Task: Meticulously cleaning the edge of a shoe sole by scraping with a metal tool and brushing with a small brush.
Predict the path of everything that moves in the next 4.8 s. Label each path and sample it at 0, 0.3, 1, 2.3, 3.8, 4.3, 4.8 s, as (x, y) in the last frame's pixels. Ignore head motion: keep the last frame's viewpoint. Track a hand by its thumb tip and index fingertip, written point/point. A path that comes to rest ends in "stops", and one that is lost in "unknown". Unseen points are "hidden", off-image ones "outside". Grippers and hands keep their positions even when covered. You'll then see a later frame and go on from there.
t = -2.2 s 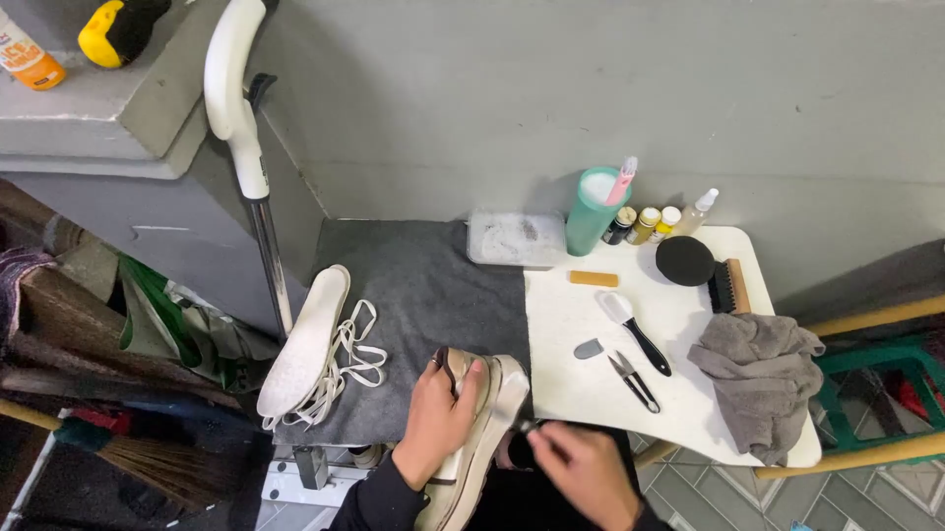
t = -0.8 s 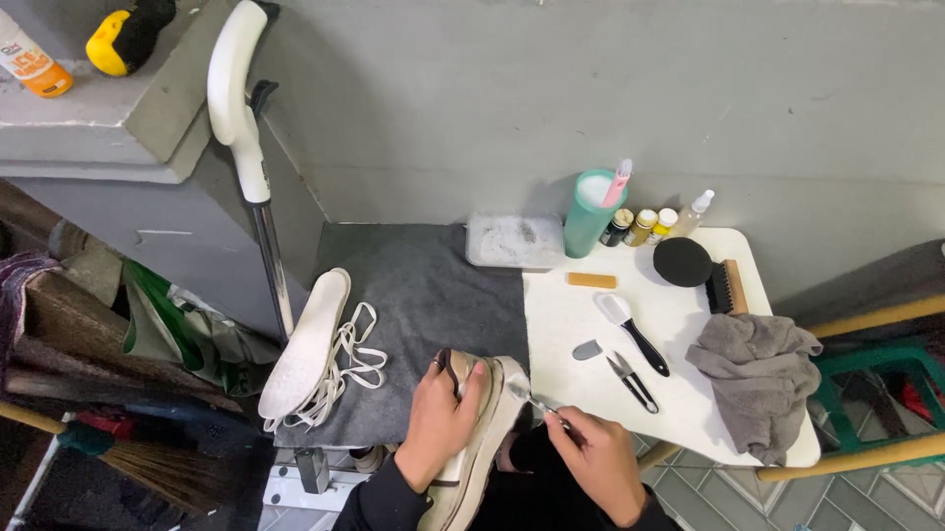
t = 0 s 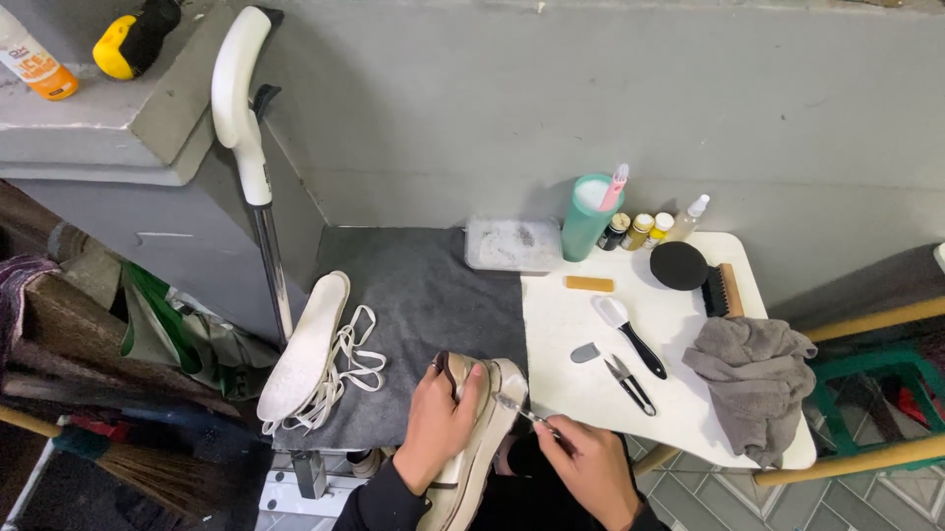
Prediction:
small thin-handled detail brush: (537, 422) (497, 472) (515, 452) (535, 431) (520, 438) (524, 432) (531, 428)
right hand: (538, 430)/(544, 435) (500, 478)/(521, 491) (514, 457)/(528, 470) (530, 440)/(529, 437) (517, 446)/(537, 465) (524, 437)/(542, 459) (528, 436)/(540, 454)

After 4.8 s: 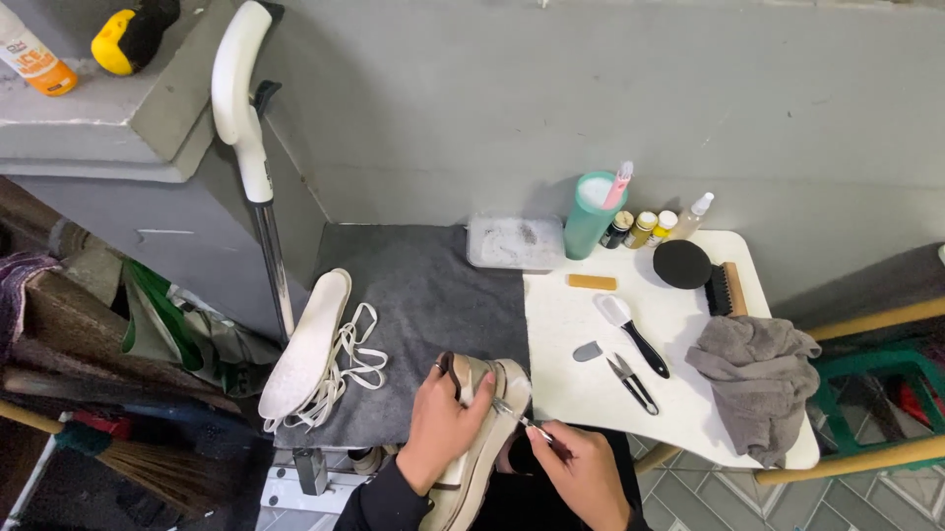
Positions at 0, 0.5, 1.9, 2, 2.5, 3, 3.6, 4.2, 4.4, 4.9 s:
small thin-handled detail brush: (533, 426) (521, 441) (519, 444) (521, 441) (520, 443) (516, 452) (537, 426) (521, 443) (520, 444) (525, 432)
right hand: (530, 435)/(542, 453) (522, 449)/(545, 469) (522, 450)/(544, 468) (524, 447)/(540, 464) (522, 451)/(544, 470) (519, 458)/(541, 477) (533, 435)/(542, 451) (524, 451)/(543, 469) (524, 451)/(544, 468) (523, 440)/(543, 457)

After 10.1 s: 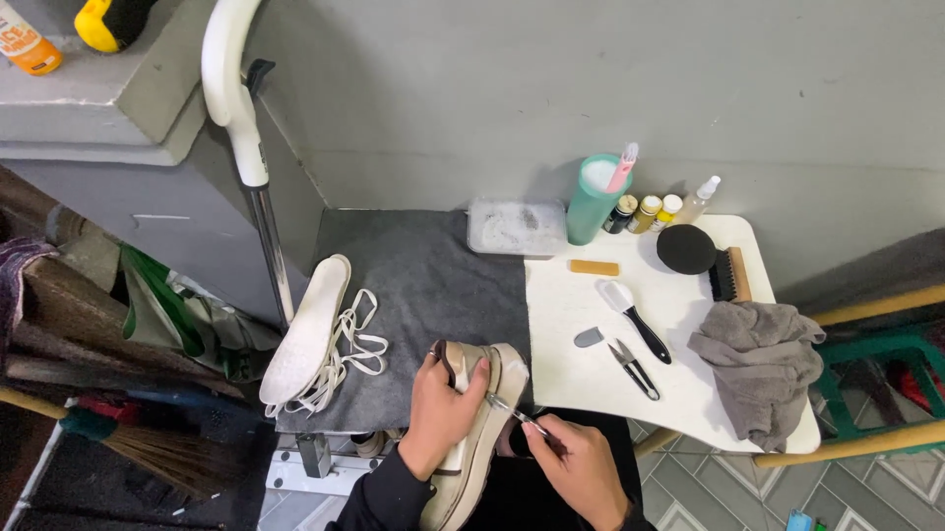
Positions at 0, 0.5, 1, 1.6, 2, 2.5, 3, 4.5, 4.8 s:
small thin-handled detail brush: (526, 419) (521, 421) (528, 422) (535, 409) (528, 419) (511, 448) (511, 445) (506, 450) (521, 442)
left hand: (483, 363)/(479, 371) (483, 363)/(477, 370) (484, 363)/(482, 373) (483, 360)/(479, 373) (481, 360)/(476, 375) (480, 361)/(477, 373) (474, 362)/(470, 382) (470, 358)/(463, 383) (478, 357)/(453, 390)
right hand: (527, 429)/(544, 449) (523, 430)/(546, 451) (523, 430)/(536, 444) (535, 419)/(544, 429) (529, 428)/(542, 443) (510, 456)/(527, 472) (513, 453)/(534, 468) (505, 456)/(529, 470) (516, 448)/(527, 461)

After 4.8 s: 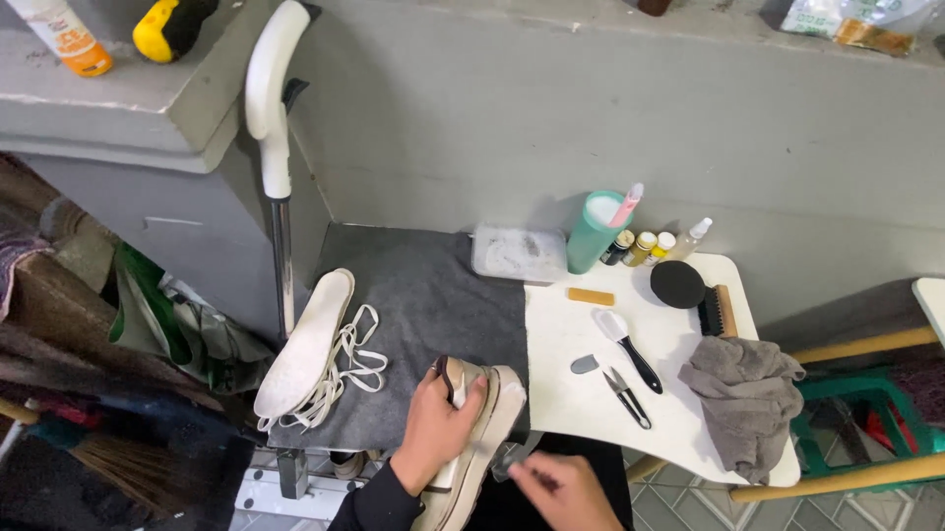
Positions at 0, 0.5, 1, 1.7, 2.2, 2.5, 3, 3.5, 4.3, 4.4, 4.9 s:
left hand: (481, 378)/(455, 410) (488, 382)/(481, 398) (488, 384)/(483, 398) (479, 384)/(478, 396) (473, 384)/(475, 396) (471, 384)/(471, 405) (479, 382)/(473, 409) (483, 383)/(483, 398) (472, 384)/(474, 397) stops
right hand: (512, 472)/(522, 485) (528, 464)/(537, 480) (516, 481)/(538, 500) (505, 482)/(544, 502) (512, 465)/(523, 483) (503, 478)/(535, 496) (516, 466)/(532, 484) (521, 464)/(545, 485) (509, 470)/(530, 490) (519, 456)/(536, 476) (514, 460)/(542, 483)

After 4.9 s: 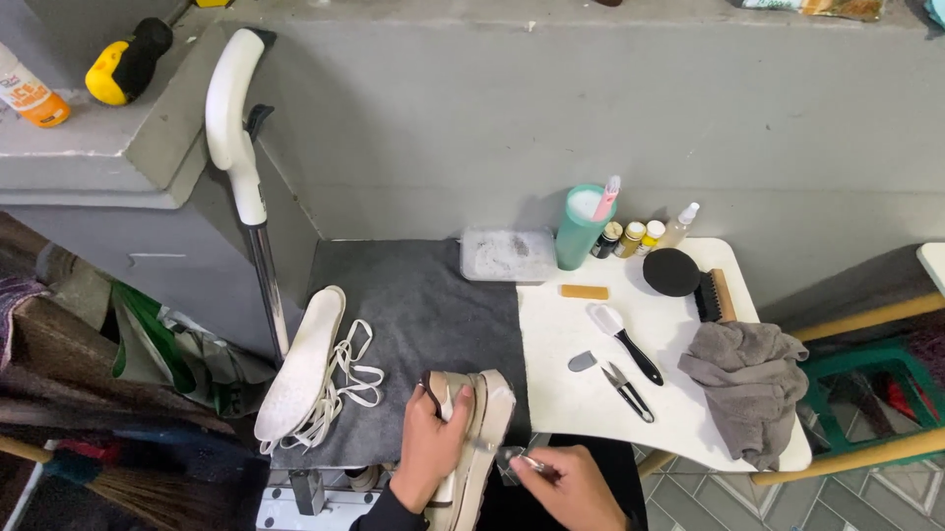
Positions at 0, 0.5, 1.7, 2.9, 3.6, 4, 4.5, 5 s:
small thin-handled detail brush: (515, 457) (507, 478) (520, 461) (509, 473) (513, 466) (513, 473) (517, 462) (507, 478)
left hand: (463, 390)/(470, 402) (470, 387)/(471, 415) (466, 391)/(470, 415) (468, 393)/(472, 401) (464, 392)/(460, 422) (470, 393)/(473, 400) (464, 395)/(461, 419) (462, 395)/(452, 428)
right hand: (514, 464)/(544, 485) (510, 483)/(550, 497) (517, 467)/(543, 491) (510, 478)/(553, 495) (510, 474)/(542, 495) (511, 477)/(551, 497) (517, 468)/(555, 488) (505, 483)/(529, 501)

